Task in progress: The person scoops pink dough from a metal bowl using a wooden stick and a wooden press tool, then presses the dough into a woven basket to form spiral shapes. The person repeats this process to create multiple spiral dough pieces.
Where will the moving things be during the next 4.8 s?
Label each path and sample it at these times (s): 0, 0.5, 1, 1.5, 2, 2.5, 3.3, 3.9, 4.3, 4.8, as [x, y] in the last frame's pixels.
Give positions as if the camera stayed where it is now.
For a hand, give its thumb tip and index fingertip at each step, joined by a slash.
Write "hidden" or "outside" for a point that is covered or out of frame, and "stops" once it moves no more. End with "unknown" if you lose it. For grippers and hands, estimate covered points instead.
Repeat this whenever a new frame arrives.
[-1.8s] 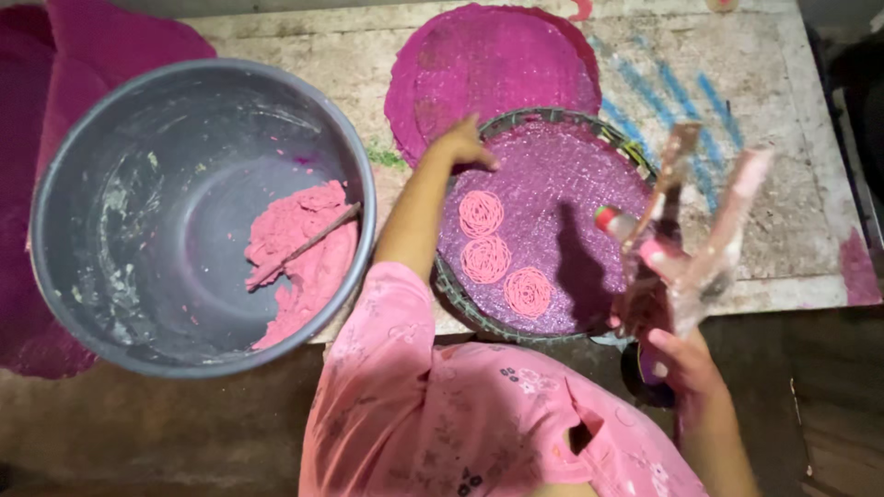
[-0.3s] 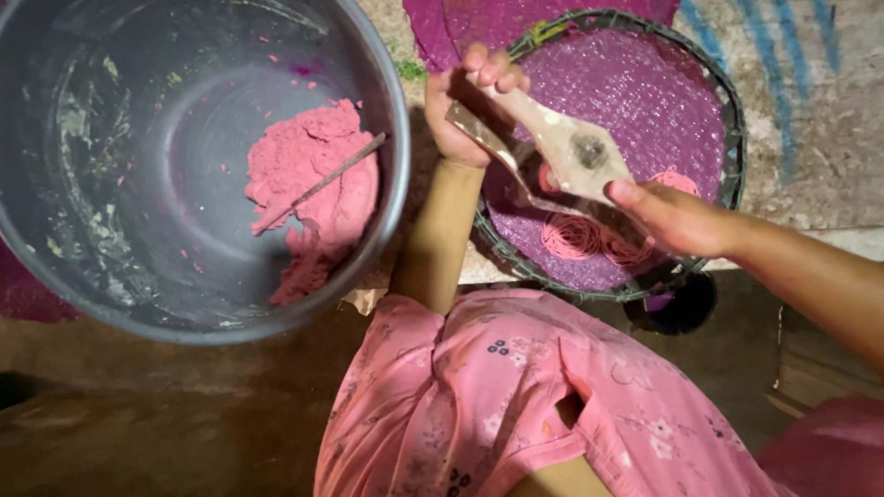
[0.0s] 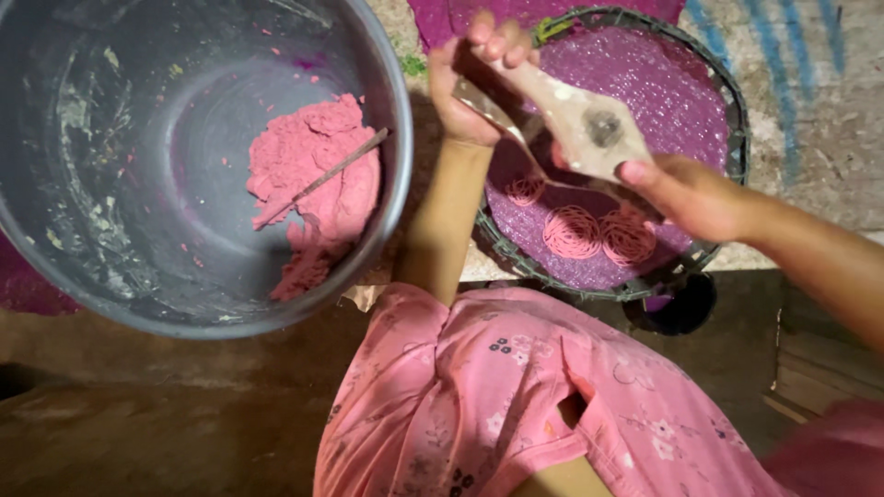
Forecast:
wooden dough press: [577, 138] [578, 132] [596, 136] [604, 98] [576, 86] [555, 71] [578, 53] [599, 19] [611, 126] [617, 132]
left hand: [453, 42]/[475, 49] [449, 26]/[475, 38] [464, 58]/[524, 60] [506, 147]/[499, 113] outside outside outside [509, 48]/[515, 7] [490, 16]/[559, 2] [506, 25]/[537, 63]
right hand: [635, 167]/[632, 209] [627, 163]/[628, 210] [658, 165]/[645, 208] [652, 135]/[633, 181] [630, 101]/[626, 161] [605, 90]/[612, 142] [636, 70]/[642, 103] [635, 49]/[638, 98] [671, 139]/[659, 201] [663, 149]/[666, 180]

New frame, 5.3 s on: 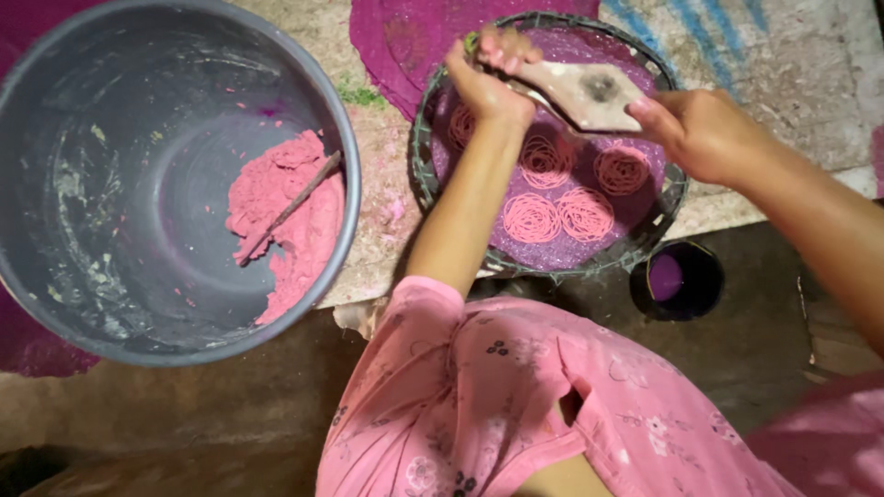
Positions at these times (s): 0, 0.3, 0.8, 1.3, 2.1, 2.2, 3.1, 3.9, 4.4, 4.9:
wooden dough press: [583, 97] [574, 119] [597, 124] [647, 83] [753, 162] [752, 160] [338, 286] [233, 265] [253, 205] [236, 215]
flat wooden stick: [291, 207] [291, 207] [291, 207] [291, 207] [291, 207] [291, 207] [291, 207] [291, 207] [301, 156] [311, 108]
left hand: [455, 30]/[485, 51] [453, 42]/[482, 65] [523, 114]/[552, 124] [531, 128]/[535, 86] [531, 160]/[540, 155] [496, 142]/[532, 106] [371, 280]/[333, 206] [188, 310]/[223, 271] [278, 264]/[288, 253] [259, 273]/[269, 262]
right hand: [625, 105]/[642, 111] [623, 129]/[631, 152] [657, 140]/[658, 178] [691, 128]/[655, 160] [767, 233]/[703, 230] [764, 231]/[704, 226] [417, 273]/[410, 224] [348, 130]/[323, 113] [375, 189]/[376, 178] [371, 109]/[346, 94]

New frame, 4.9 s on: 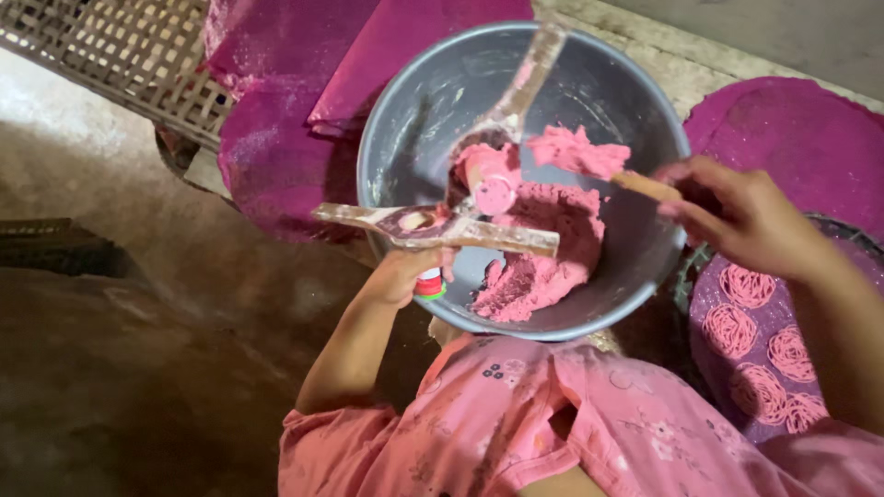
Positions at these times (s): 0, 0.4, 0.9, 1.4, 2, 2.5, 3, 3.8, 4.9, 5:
wooden dough press: [463, 200] [462, 155] [445, 131] [509, 192] [448, 165] [460, 147] [506, 192] [510, 215] [708, 351] [727, 357]
flat wooden stick: [615, 174] [547, 154] [547, 203] [549, 204] [501, 194] [510, 211] [585, 223] [554, 270] stops
left hand: [445, 254]/[454, 251] [470, 214]/[475, 205] [451, 187]/[458, 175] [502, 227]/[503, 150] [461, 187]/[432, 137] [467, 174]/[446, 120] [501, 206]/[509, 158] [482, 277]/[494, 260] [686, 393]/[695, 366] [679, 383]/[689, 359]
right hand: [665, 208]/[651, 183] [579, 193]/[572, 159] [579, 225]/[566, 192] [577, 227]/[564, 214] [554, 235]/[524, 190] [540, 242]/[533, 210] [538, 237]/[543, 219] [638, 261]/[621, 259] [752, 412]/[798, 361] [795, 440]/[813, 351]

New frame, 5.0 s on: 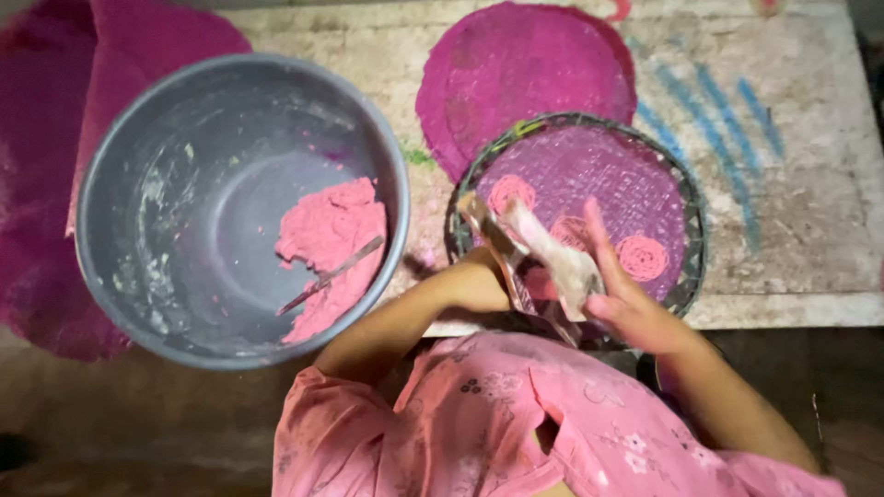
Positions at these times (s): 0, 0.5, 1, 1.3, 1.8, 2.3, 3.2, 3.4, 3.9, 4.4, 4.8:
wooden dough press: [541, 265] [705, 268] [684, 232] [610, 244] [564, 234] [552, 229] [581, 225] [576, 213] [583, 204] [572, 200] [575, 190]
left hand: [529, 304]/[532, 278] [496, 133]/[506, 128] [480, 242]/[464, 196] [489, 218]/[463, 171] [459, 144]/[488, 163] [441, 137]/[472, 155] [497, 159]/[533, 174] [513, 201]/[538, 222] [495, 165]/[511, 149] [475, 117]/[502, 141] [471, 110]/[498, 139]
right hand: [592, 312]/[583, 230] [647, 345]/[643, 305] [645, 318]/[641, 281] [662, 307]/[607, 304] [620, 263]/[615, 306] [604, 256]/[612, 305] [629, 254]/[639, 294] [626, 246]/[632, 278] [634, 234]/[629, 280] [613, 211]/[622, 247] [619, 199]/[635, 243]

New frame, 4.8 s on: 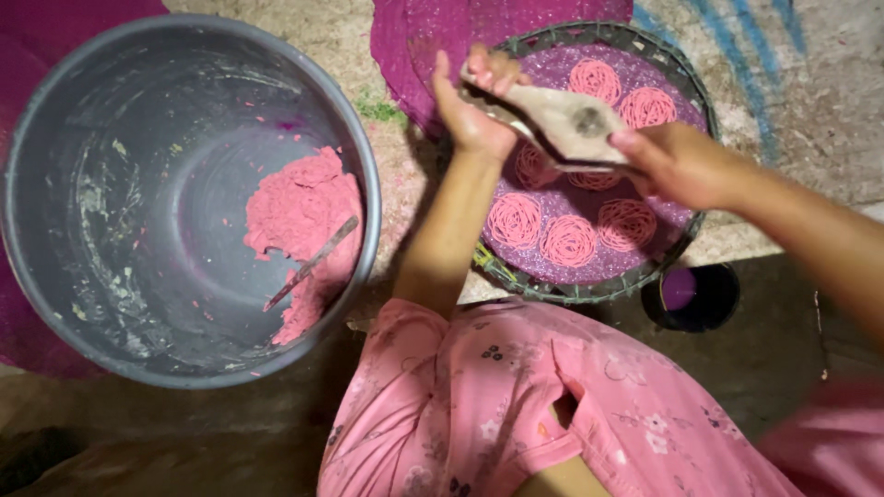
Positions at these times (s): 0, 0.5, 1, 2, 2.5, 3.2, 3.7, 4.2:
wooden dough press: [566, 127] [579, 118] [579, 90] [377, 342] [287, 284] [210, 278] [225, 278] [220, 270]
flat wooden stick: [312, 262] [312, 262] [312, 262] [312, 262] [337, 257] [353, 254] [353, 207] [371, 246]
left hand: [437, 46]/[473, 78] [456, 39]/[489, 66] [522, 70]/[551, 91] [392, 416]/[416, 399] [246, 298]/[244, 255] [248, 281]/[224, 275] [260, 273]/[210, 259] [258, 269]/[215, 260]
right hand: [616, 132]/[636, 177] [631, 130]/[643, 152] [633, 115]/[647, 141] [464, 346]/[450, 259] [432, 266]/[435, 228] [398, 241]/[391, 233] [400, 195]/[394, 183] [412, 245]/[413, 248]

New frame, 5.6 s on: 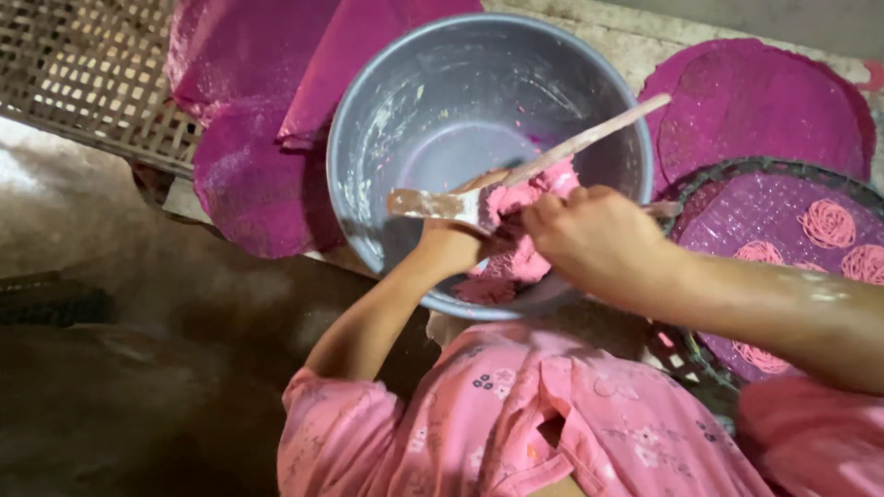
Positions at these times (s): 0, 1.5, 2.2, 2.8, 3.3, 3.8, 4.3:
wooden dough press: [497, 193] [375, 85] [677, 341] [872, 317] outside [842, 303] [772, 273]
woven basket with purple liner: [780, 283] [780, 283] [780, 283] [764, 283] [742, 283] [774, 278] [774, 278]
flat wooden stick: [587, 211] [497, 210] [481, 205] stops
left hand: [518, 226]/[514, 158] [405, 133]/[395, 104] [632, 350]/[650, 333] [777, 200]/[790, 169] [623, 266]/[608, 235] [634, 272]/[613, 213] [705, 161]/[729, 170]
right hand: [559, 236]/[556, 221] [537, 241]/[513, 211] [764, 386]/[793, 369] [839, 424]/[795, 369] [880, 405]/[862, 342] [870, 384]/[790, 341] [825, 313]/[768, 354]

